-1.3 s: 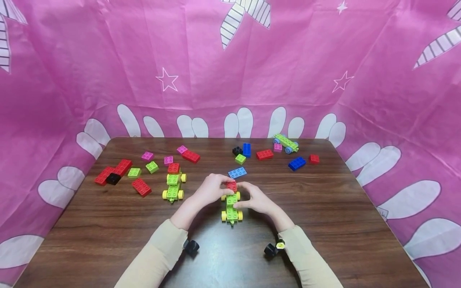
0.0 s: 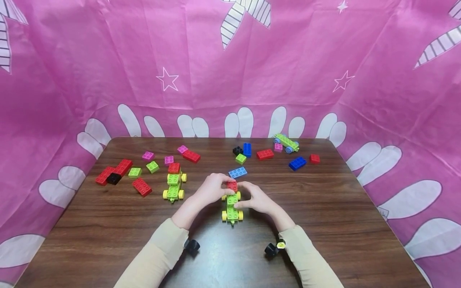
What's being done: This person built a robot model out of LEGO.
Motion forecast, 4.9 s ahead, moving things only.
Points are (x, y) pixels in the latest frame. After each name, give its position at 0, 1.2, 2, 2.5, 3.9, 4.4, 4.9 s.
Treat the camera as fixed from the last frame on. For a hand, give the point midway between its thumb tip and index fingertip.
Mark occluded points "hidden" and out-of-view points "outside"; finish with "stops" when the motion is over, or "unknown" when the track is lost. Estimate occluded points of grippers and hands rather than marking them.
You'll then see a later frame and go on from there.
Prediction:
green toy car with yellow wheels and red brick on top: (232, 205) (233, 205) (232, 204) (232, 204) (262, 191) (272, 188) (274, 185)
left hand: (240, 188) (240, 189) (234, 188) (233, 189) (265, 176) (274, 173) (277, 170)
right hand: (237, 196) (238, 197) (239, 191) (237, 187) (269, 174) (277, 171) (281, 169)

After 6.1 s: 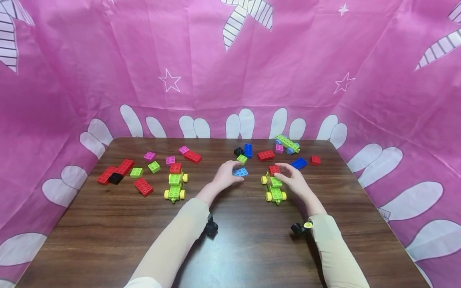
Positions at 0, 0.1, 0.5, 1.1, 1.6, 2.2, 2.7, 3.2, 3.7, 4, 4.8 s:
light blue 2x4 brick: (240, 173) (240, 173) (239, 173) (238, 174) (237, 177) (231, 195) (230, 209) (230, 217) (229, 219) stops
left hand: (247, 171) (246, 172) (244, 174) (241, 174) (239, 177) (234, 196) (232, 211) (231, 220) (228, 223) (224, 223) (222, 220)
right hand: (281, 170) (280, 170) (281, 170) (283, 166) (272, 166) (245, 190) (239, 210) (238, 221) stops

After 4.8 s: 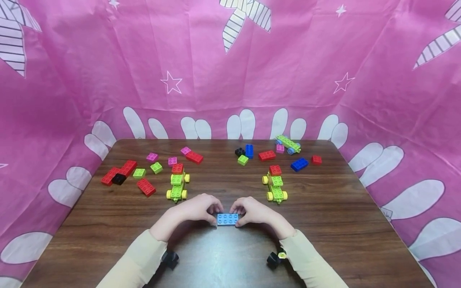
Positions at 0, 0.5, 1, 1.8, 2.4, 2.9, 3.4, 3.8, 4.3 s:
red 2x4 brick: (146, 187) (146, 187) (146, 187) (146, 187) (146, 188) (147, 188) (148, 189) (147, 184) (158, 178)
left hand: (223, 219) (199, 191) (160, 174) (148, 187) (150, 190) (152, 191) (152, 192) (152, 186) (165, 182)

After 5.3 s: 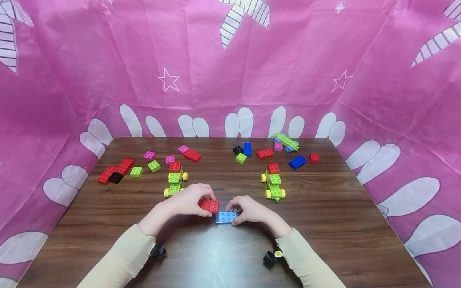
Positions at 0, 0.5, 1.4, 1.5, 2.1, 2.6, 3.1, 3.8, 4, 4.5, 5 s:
red 2x4 brick: (209, 206) (217, 211) (219, 214) stops
left hand: (216, 211) (221, 218) (224, 222) stops

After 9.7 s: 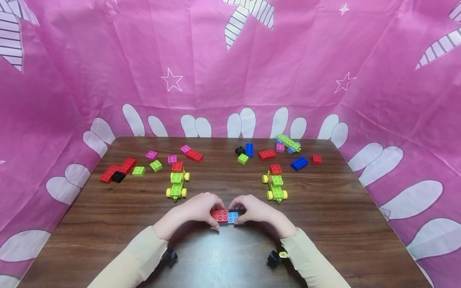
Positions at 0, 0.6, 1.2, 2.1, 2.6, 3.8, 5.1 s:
red 2x4 brick: (267, 155) (267, 155) (267, 155) (267, 155) (266, 154) (270, 155) (280, 146)
right hand: (236, 219) (254, 180) (277, 146) (275, 154) (272, 156) (273, 157) (283, 148)

